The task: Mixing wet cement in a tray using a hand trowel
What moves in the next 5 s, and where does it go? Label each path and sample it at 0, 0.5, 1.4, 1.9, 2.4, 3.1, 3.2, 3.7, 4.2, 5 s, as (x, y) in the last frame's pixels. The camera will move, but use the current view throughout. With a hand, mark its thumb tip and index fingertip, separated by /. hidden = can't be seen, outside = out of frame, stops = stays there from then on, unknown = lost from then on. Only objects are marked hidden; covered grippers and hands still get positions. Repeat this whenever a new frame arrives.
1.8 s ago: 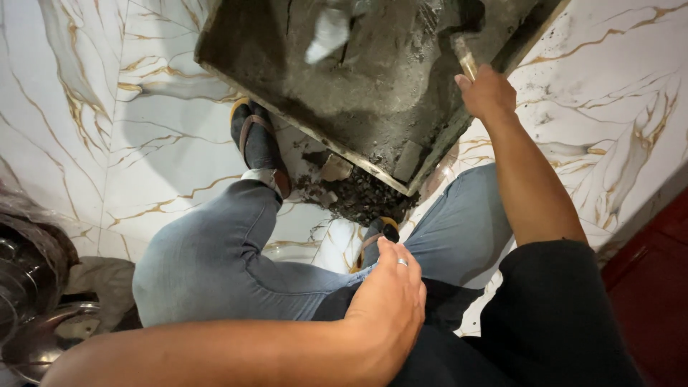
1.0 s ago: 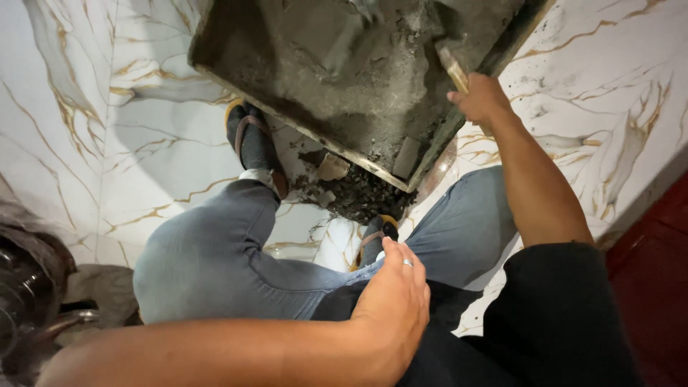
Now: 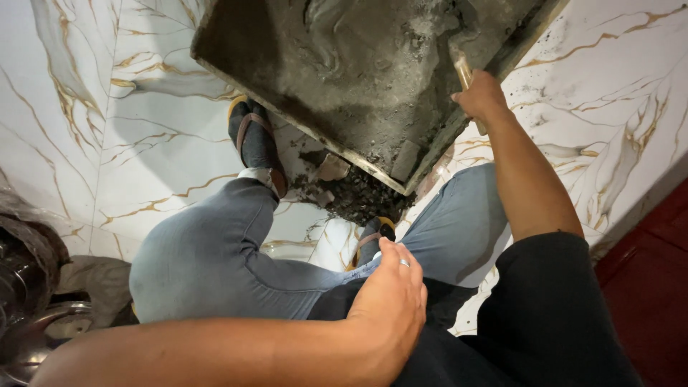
hand trowel with wooden handle: (459, 60) (459, 66) (406, 94) (332, 102) (382, 68) (348, 104) (357, 93) (328, 112) (346, 135) (367, 88)
left hand: (397, 321)/(406, 275) (395, 321)/(404, 274) (407, 313)/(409, 270) (414, 312)/(416, 266) (416, 307)/(411, 269) (405, 301)/(403, 263) (404, 316)/(402, 273) (397, 318)/(389, 277) (392, 323)/(393, 290) (394, 320)/(389, 288)
right hand: (457, 99)/(467, 89) (466, 108)/(472, 65) (405, 128)/(405, 121) (331, 139)/(332, 136) (357, 105)/(367, 103) (344, 131)/(351, 132) (345, 120)/(352, 122) (313, 137)/(320, 135) (356, 152)/(372, 152) (363, 98)/(369, 115)

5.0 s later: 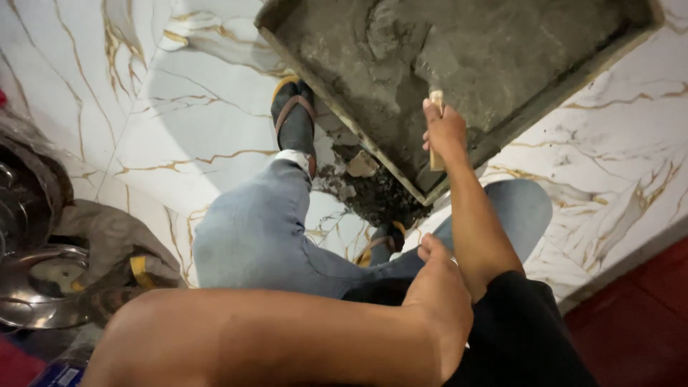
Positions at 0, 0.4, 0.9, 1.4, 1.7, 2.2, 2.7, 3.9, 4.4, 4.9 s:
hand trowel with wooden handle: (435, 95) (429, 94) (425, 88) (424, 98) (419, 95) (417, 91) (431, 87) (421, 88) (411, 86) (408, 95)
left hand: (433, 331)/(429, 299) (441, 324)/(431, 296) (440, 323)/(428, 296) (444, 326)/(434, 294) (441, 326)/(432, 296) (430, 327)/(428, 294) (437, 323)/(430, 294) (437, 318)/(426, 291) (433, 318)/(424, 290) (441, 318)/(431, 288)
right hand: (429, 104)/(428, 121) (420, 103)/(422, 123) (417, 96)/(417, 118) (417, 107)/(421, 125) (411, 102)/(413, 121) (413, 99)/(412, 114) (422, 106)/(427, 117) (416, 105)/(415, 116) (403, 103)/(404, 115) (402, 111)/(406, 126)

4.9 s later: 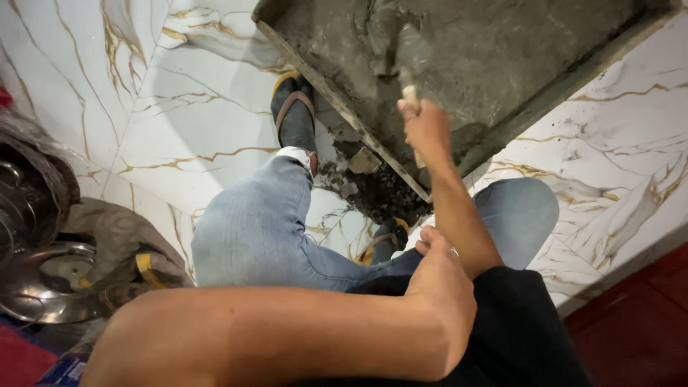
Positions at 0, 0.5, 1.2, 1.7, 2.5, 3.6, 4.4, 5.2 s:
hand trowel with wooden handle: (409, 87) (412, 91) (420, 105) (380, 78) (422, 87) (408, 84) (390, 88) (425, 60)
left hand: (439, 312)/(430, 282) (434, 316)/(427, 285) (428, 316)/(420, 287) (429, 326)/(426, 289) (431, 315)/(422, 286) (435, 317)/(422, 286) (429, 310)/(423, 277) (440, 301)/(422, 271)
right hand: (402, 104)/(406, 119) (426, 123)/(423, 99) (402, 124)/(415, 119) (367, 104)/(375, 99) (422, 99)/(413, 105) (403, 101)/(401, 113) (386, 106)/(390, 115) (423, 88)/(431, 84)

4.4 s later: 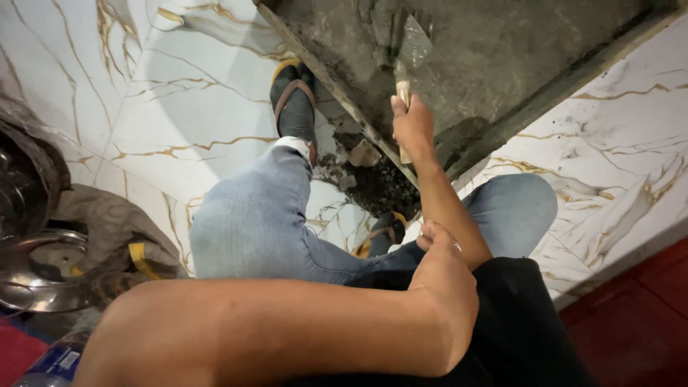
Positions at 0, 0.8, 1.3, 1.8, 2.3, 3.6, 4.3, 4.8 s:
hand trowel with wooden handle: (402, 82) (440, 55) (438, 15) (478, 13) (464, 31) (428, 89) (416, 84) (395, 73)
left hand: (434, 314)/(428, 279) (445, 304)/(427, 273) (448, 299)/(432, 269) (436, 296)/(426, 273) (434, 309)/(428, 277) (437, 302)/(423, 276) (442, 305)/(423, 277) (441, 309)/(420, 285)
right hand: (396, 101)/(399, 110) (435, 84)/(444, 80) (463, 25)/(454, 15) (484, 30)/(489, 24) (489, 58)/(480, 38) (432, 90)/(428, 111) (408, 95)/(409, 105) (389, 77)/(385, 90)

